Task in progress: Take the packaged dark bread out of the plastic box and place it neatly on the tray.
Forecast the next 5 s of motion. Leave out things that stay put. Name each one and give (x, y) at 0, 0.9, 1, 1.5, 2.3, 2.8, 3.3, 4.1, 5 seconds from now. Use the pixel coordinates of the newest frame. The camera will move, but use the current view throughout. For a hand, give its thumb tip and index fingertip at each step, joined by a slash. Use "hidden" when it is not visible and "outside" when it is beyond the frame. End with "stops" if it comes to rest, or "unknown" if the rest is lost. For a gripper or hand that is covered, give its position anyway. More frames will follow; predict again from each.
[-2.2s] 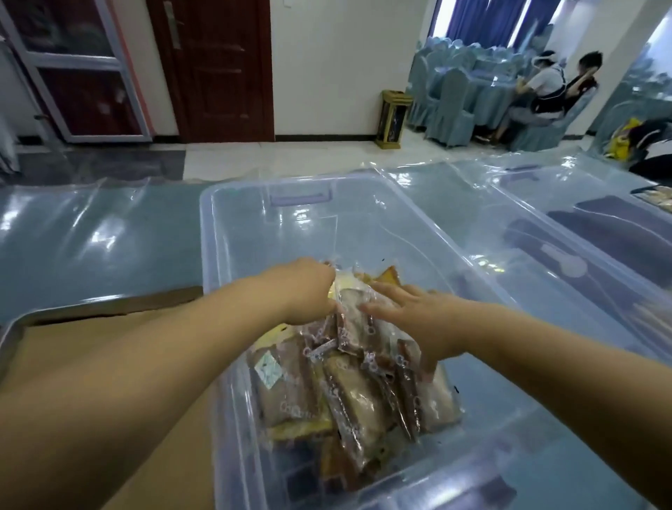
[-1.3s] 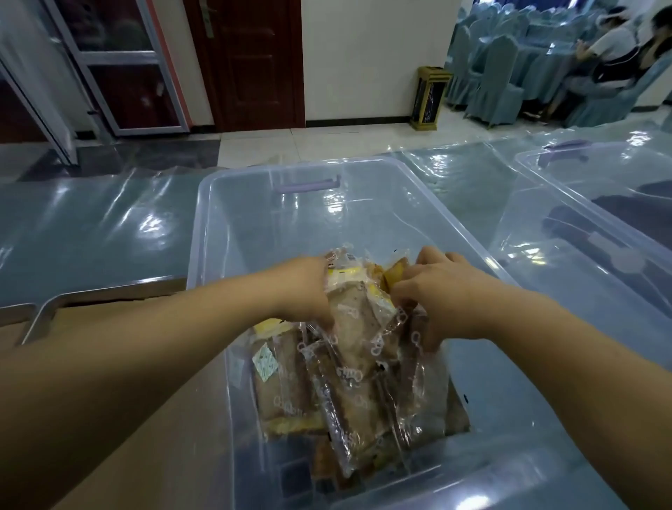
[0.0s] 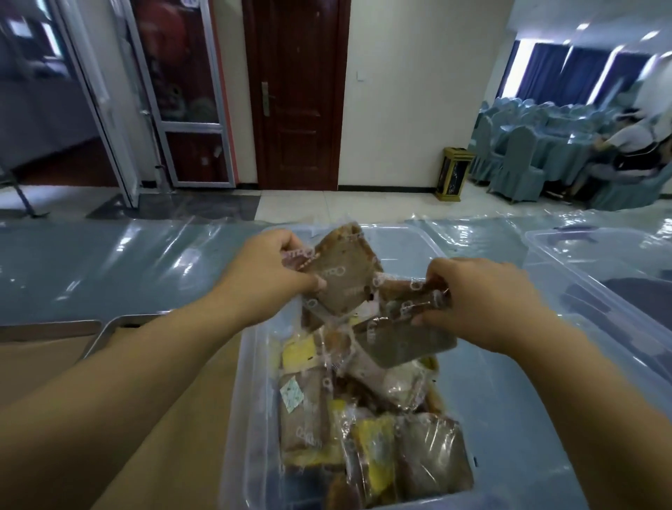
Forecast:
bunch of packaged dark bread: (341, 270) (33, 325) (55, 340) (170, 321) (201, 335) (205, 333) (195, 346) stops
bunch of packaged dark bread: (404, 328) (88, 368) (102, 373) (205, 330) (223, 328) (232, 327) (230, 335) stops
bunch of packaged dark bread: (304, 408) (304, 408) (304, 408) (304, 408) (304, 408) (304, 408) (304, 408) (304, 408) (319, 362)
bunch of packaged dark bread: (433, 454) (433, 454) (433, 454) (433, 454) (433, 454) (433, 454) (433, 454) (433, 454) (404, 398)
left hand: (329, 282)/(308, 264) (23, 326)/(3, 310) (54, 345)/(30, 345) (170, 343)/(163, 335) (197, 372)/(198, 330) (201, 374)/(209, 334) (103, 343)/(102, 335) (335, 406)/(356, 378) (316, 327)/(322, 320)
right hand: (408, 308)/(425, 282) (112, 323)/(143, 326) (134, 332)/(147, 339) (199, 326)/(211, 324) (218, 337)/(229, 319) (234, 334)/(251, 324) (86, 330)/(119, 297) (416, 411)/(394, 377) (393, 360)/(387, 337)

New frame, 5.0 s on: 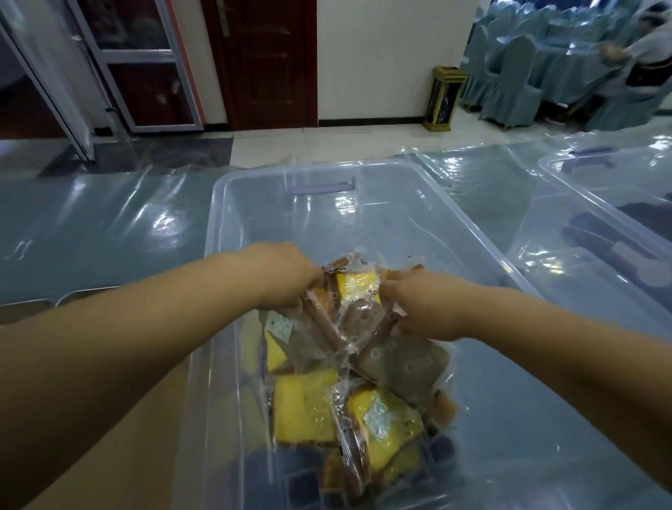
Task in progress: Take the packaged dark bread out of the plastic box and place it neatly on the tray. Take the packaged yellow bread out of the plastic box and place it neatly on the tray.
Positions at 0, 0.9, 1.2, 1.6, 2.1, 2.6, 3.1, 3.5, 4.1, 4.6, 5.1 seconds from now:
bunch of packaged dark bread: (304, 331) (320, 310) (312, 279) (295, 250) (61, 240) outside (8, 370) (91, 311) (100, 319) (91, 316) (89, 312)
bunch of packaged dark bread: (402, 363) (398, 369) (399, 350) (406, 305) (262, 220) outside (85, 380) (135, 329) (136, 315) (126, 310) (121, 309)
left hand: (296, 295)/(303, 286) (324, 283)/(344, 261) (312, 252)/(307, 234) (294, 235)/(292, 192) (27, 250)/outside outside outside (69, 323)/(76, 305) (91, 353)/(92, 307) (77, 356)/(79, 314) outside
right hand: (389, 326)/(381, 299) (377, 331)/(375, 307) (390, 309)/(397, 282) (405, 267)/(415, 249) (271, 193)/(285, 152) outside (73, 352)/(78, 349) (104, 292)/(129, 289) (122, 346)/(124, 293) (117, 349)/(121, 306) outside

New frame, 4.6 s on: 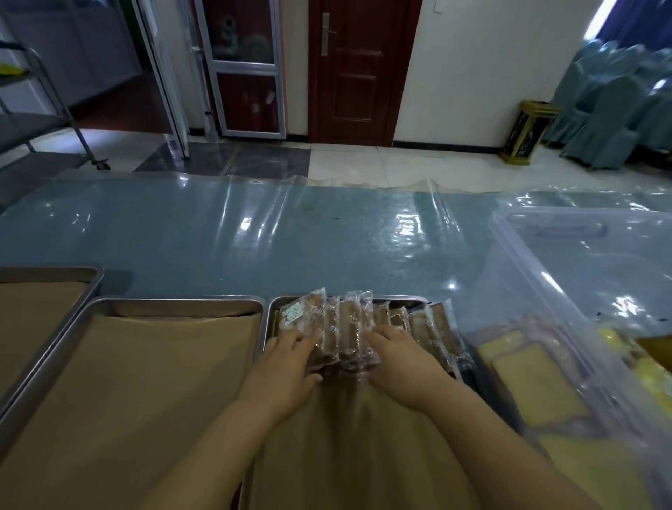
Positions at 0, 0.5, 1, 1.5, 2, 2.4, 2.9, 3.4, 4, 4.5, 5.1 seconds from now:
bunch of packaged yellow bread: (632, 490) (632, 490) (632, 490) (632, 490) (632, 490) (651, 500) outside (651, 389) (584, 393) (558, 391) outside
left hand: (324, 370)/(320, 326) (460, 464)/(443, 416) outside outside/(670, 427) (632, 470)/(631, 427) (648, 470)/(639, 434) outside (609, 356)/(624, 338) (573, 368)/(615, 350) (555, 364)/(560, 360) outside
right hand: (364, 370)/(359, 324) (502, 481)/(482, 409) outside outside outside/(639, 444) outside outside (664, 400)/(624, 359) outside/(670, 359) outside outside

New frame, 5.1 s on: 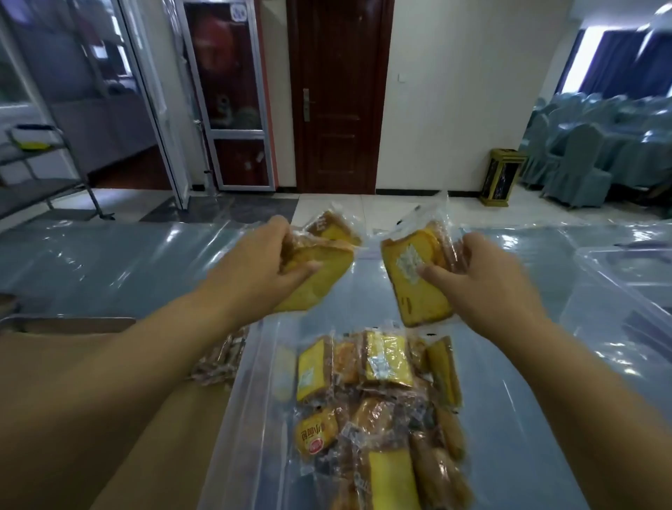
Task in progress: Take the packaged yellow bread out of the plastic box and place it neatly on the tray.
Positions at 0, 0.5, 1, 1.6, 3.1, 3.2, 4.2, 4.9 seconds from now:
bunch of packaged yellow bread: (315, 268) (65, 334) outside (55, 378) (73, 341) (83, 340) stops
bunch of packaged yellow bread: (420, 273) (121, 316) outside (61, 366) (111, 338) stops
bunch of packaged yellow bread: (392, 478) (392, 478) (392, 478) (392, 478) (392, 478) (392, 478) (392, 478) (391, 494)
left hand: (323, 262)/(295, 254) outside outside (25, 340)/(19, 345) (12, 365)/(26, 336) outside/(10, 336) (297, 404)/(310, 371) (322, 369)/(334, 354)
right hand: (416, 262)/(443, 262) (113, 300)/(166, 296) outside/(6, 406) (61, 348)/(86, 357) (45, 372)/(66, 342) (29, 374)/(54, 345) (402, 418)/(394, 382) (378, 445)/(359, 421)

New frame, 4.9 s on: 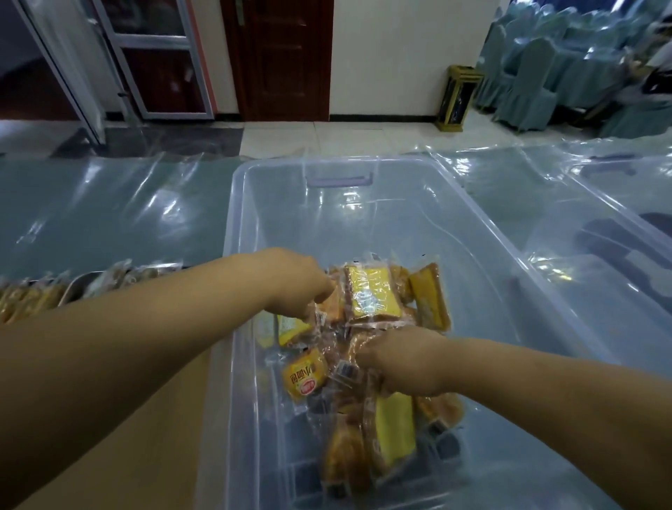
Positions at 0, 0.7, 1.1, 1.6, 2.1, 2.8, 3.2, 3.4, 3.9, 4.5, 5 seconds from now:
bunch of packaged yellow bread: (291, 327) (293, 321) (299, 309) (320, 270) (409, 287) (422, 301) (379, 237) (339, 232) (46, 222) outside outside
bunch of packaged yellow bread: (393, 423) (397, 300) (392, 315) (406, 307) (486, 375) (479, 370) (483, 346) (475, 353) (267, 300) outside outside
left hand: (310, 314)/(320, 295) (305, 297)/(321, 302) (309, 272)/(317, 276) (325, 248)/(324, 244) (403, 257)/(414, 251) (425, 272)/(424, 274) (374, 213)/(374, 221) (327, 202)/(324, 213) outside outside outside
right hand: (377, 380)/(354, 360) (375, 272)/(373, 258) (374, 284)/(372, 273) (397, 278)/(406, 259) (460, 318)/(462, 303) (460, 317)/(462, 301) (462, 311)/(484, 293) (454, 309)/(467, 274) (277, 253)/(294, 195) outside outside

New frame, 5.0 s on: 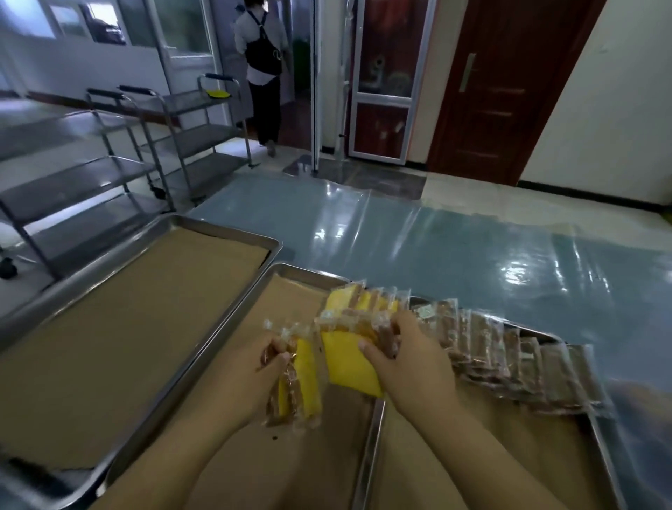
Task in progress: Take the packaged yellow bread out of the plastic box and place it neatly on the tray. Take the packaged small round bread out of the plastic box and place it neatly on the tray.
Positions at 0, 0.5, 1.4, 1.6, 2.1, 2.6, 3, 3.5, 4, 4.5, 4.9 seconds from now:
bunch of packaged yellow bread: (296, 379) (278, 330) (306, 291) (305, 289) (301, 293) (301, 293) (301, 293) (301, 293) hidden hidden hidden
bunch of packaged yellow bread: (354, 355) (299, 321) (312, 318) (328, 297) (332, 302) (332, 302) (332, 302) (332, 302) hidden hidden hidden
left hand: (286, 353)/(286, 361) (277, 297)/(274, 300) (295, 313)/(305, 284) (293, 302)/(306, 278) (287, 321)/(300, 297) (348, 392)/(363, 367) outside outside outside outside outside
right hand: (357, 341)/(382, 328) (284, 319)/(312, 293) (299, 326)/(318, 312) (305, 308)/(328, 298) (325, 334)/(338, 315) (440, 436)/(458, 404) outside unknown

